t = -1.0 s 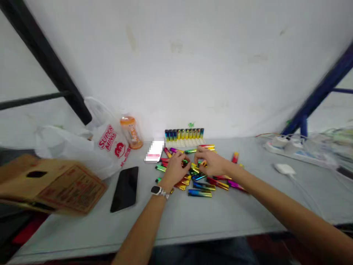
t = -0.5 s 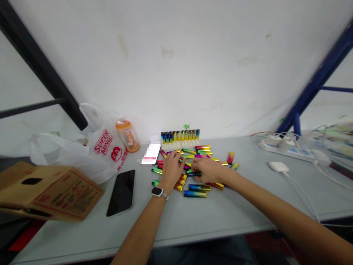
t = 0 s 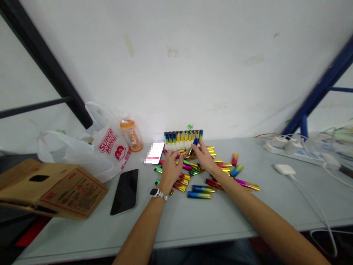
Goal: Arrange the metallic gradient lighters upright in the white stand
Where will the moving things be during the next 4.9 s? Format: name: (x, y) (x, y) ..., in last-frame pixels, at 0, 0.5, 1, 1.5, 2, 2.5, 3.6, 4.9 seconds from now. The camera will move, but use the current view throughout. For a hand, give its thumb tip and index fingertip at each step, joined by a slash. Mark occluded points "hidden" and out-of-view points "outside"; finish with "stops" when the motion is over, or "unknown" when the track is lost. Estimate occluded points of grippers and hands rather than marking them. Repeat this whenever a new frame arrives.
blue-gold gradient lighter: (194, 145) (200, 153) (201, 156) (198, 154) (202, 155) (202, 155) (178, 139) (180, 137)
left hand: (182, 155)/(183, 158) (185, 155)/(185, 161) (185, 155)/(186, 161) (185, 156)/(186, 162) (186, 156)/(186, 162) (186, 156)/(186, 161) (183, 157)/(184, 162) (173, 152)/(178, 157)
right hand: (191, 145)/(192, 145) (202, 143)/(198, 158) (201, 146)/(198, 161) (198, 146)/(196, 157) (195, 151)/(199, 160) (196, 152)/(199, 161) (178, 136)/(177, 135) (185, 169)/(189, 167)

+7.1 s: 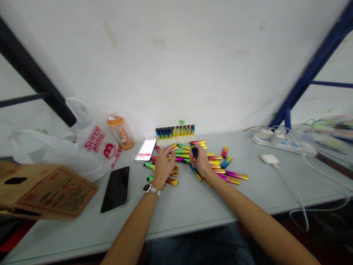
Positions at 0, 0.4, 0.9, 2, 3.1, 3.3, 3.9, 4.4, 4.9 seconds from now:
blue-gold gradient lighter: (195, 152) (196, 152) hidden (172, 134) stops
blue-gold gradient lighter: (196, 172) (196, 172) (196, 172) (196, 172) (196, 172) (196, 172) (190, 168) (185, 147) (191, 148)

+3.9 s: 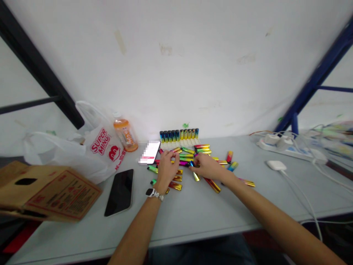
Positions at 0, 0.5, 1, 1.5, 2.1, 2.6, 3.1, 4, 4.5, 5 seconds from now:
blue-gold gradient lighter: (194, 172) (190, 151) (196, 152) (196, 153) (198, 156) (192, 152) (183, 136) stops
left hand: (178, 154)/(178, 160) (177, 152)/(178, 160) (178, 152)/(179, 161) (178, 152)/(179, 162) (178, 154)/(179, 161) (179, 154)/(179, 160) (179, 154)/(179, 160) (179, 155)/(179, 161) (181, 155)/(180, 161) (219, 164)/(221, 165)
right hand: (191, 167)/(197, 168) (187, 147)/(189, 149) (192, 151)/(194, 162) (191, 153)/(194, 161) (191, 154)/(192, 161) (186, 152)/(187, 151) (183, 135)/(182, 134) (182, 133)/(180, 133) (188, 137)/(183, 129) (234, 162)/(226, 163)

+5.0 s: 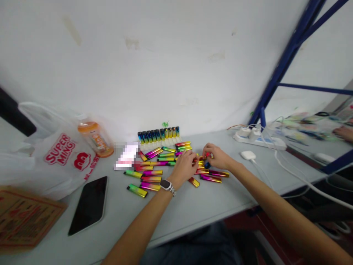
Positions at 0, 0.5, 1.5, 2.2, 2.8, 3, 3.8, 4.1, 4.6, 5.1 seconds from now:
blue-gold gradient lighter: (208, 163) (210, 160) (177, 154) (178, 155) (178, 156) (178, 155) (165, 136) stops
left hand: (196, 161)/(198, 162) (201, 159)/(204, 160) (171, 155)/(174, 155) (171, 156)/(174, 156) (171, 156)/(174, 157) (169, 156)/(172, 157) (151, 158)/(154, 158) (145, 156)/(148, 156) (138, 157)/(141, 158) (136, 158)/(139, 158)
right hand: (210, 158)/(203, 159) (211, 164)/(207, 161) (177, 146)/(171, 153) (179, 144)/(178, 157) (177, 149)/(175, 156) (178, 144)/(171, 155) (165, 135)/(164, 132) (162, 134)/(162, 133) (163, 143)/(161, 136) (151, 159)/(150, 156)

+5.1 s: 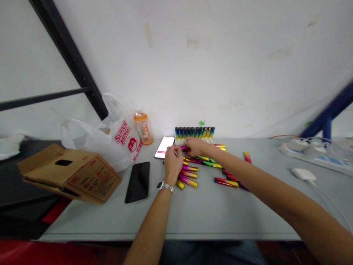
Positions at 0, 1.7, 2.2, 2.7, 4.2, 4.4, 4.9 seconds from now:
magenta-gold gradient lighter: (186, 149) (213, 156) (212, 157) (212, 157) (207, 133) stops
left hand: (178, 150)/(180, 150) (201, 156)/(203, 156) (201, 156)/(204, 157) (201, 156)/(204, 157) (188, 151)/(190, 150) (182, 148)/(185, 149) (197, 154)/(199, 157)
right hand: (189, 153)/(187, 150) (216, 145)/(211, 160) (213, 145)/(210, 162) (215, 145)/(210, 160) (208, 133)/(206, 128) (209, 138)/(208, 128) (219, 157)/(213, 154)

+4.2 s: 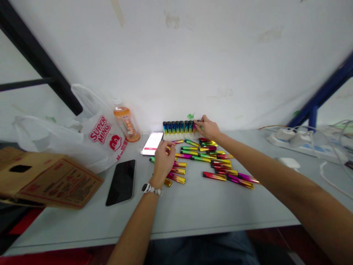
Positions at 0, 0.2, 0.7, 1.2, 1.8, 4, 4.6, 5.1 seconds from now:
magenta-gold gradient lighter: (175, 143) (175, 143) (175, 143) (177, 142) (177, 133) hidden (204, 129) (199, 125)
left hand: (172, 146)/(175, 146) (166, 144)/(170, 145) (182, 149)/(185, 152) (164, 144)/(171, 147) (151, 140)/(167, 146) (174, 143)/(184, 153) (178, 144)/(186, 153) (179, 144)/(186, 153)
right hand: (196, 126)/(194, 122) (196, 131)/(195, 121) (206, 151)/(201, 148) (184, 146)/(180, 143) (176, 139)/(178, 137) unknown

